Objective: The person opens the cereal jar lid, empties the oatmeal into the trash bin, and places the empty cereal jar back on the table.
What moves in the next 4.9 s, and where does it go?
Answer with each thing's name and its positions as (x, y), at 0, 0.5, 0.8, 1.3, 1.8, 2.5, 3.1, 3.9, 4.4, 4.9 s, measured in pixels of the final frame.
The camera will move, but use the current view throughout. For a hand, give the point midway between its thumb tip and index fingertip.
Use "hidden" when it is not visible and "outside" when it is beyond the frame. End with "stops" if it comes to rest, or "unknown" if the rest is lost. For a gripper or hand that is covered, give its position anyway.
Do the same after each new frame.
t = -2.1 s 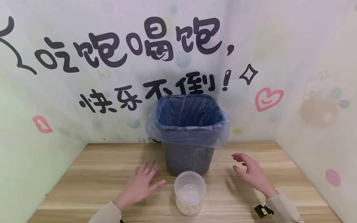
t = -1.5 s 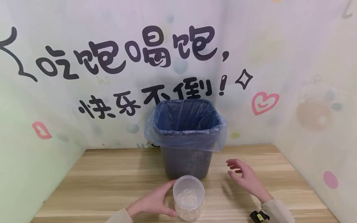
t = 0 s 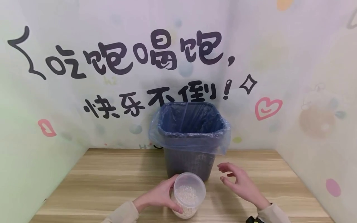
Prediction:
round translucent jar lid: (190, 190) (191, 191) (193, 191) (197, 195) (196, 195) (195, 192) (189, 196) (193, 198) (191, 192) (194, 193)
right hand: (218, 171) (206, 182) (199, 186) (192, 191) (186, 186) (186, 186) (182, 201) (188, 200) (194, 182) (189, 185)

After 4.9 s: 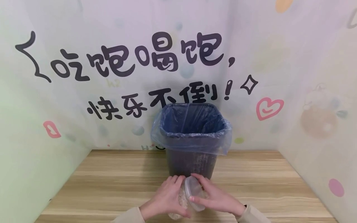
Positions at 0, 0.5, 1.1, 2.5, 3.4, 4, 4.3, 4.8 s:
clear plastic cereal jar: (184, 198) (184, 199) (185, 203) (161, 189) (152, 186) stops
round translucent jar lid: (196, 193) (197, 194) (200, 197) (226, 199) (233, 199) stops
left hand: (188, 196) (190, 197) (189, 201) (162, 187) (153, 183) stops
right hand: (191, 185) (188, 189) (192, 201) (220, 201) (224, 199) (226, 183) (231, 163) (233, 132)

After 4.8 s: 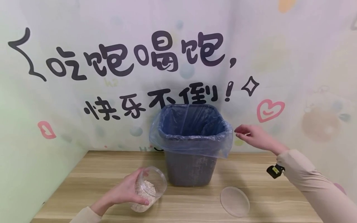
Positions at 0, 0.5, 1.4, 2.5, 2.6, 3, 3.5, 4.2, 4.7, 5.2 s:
clear plastic cereal jar: (148, 190) (148, 191) (148, 193) (145, 184) (145, 182) (137, 169) (133, 153) (130, 129) (141, 111) (155, 105)
left hand: (149, 185) (149, 188) (149, 189) (146, 182) (145, 178) (138, 165) (133, 148) (131, 125) (143, 108) (157, 102)
right hand: (234, 134) (227, 122) (222, 125) stops

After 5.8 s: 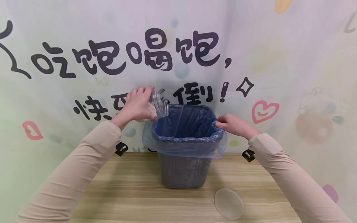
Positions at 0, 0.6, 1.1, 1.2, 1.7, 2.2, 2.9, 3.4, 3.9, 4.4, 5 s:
left hand: (154, 103) (157, 105) (157, 106) (157, 105) (158, 105) stops

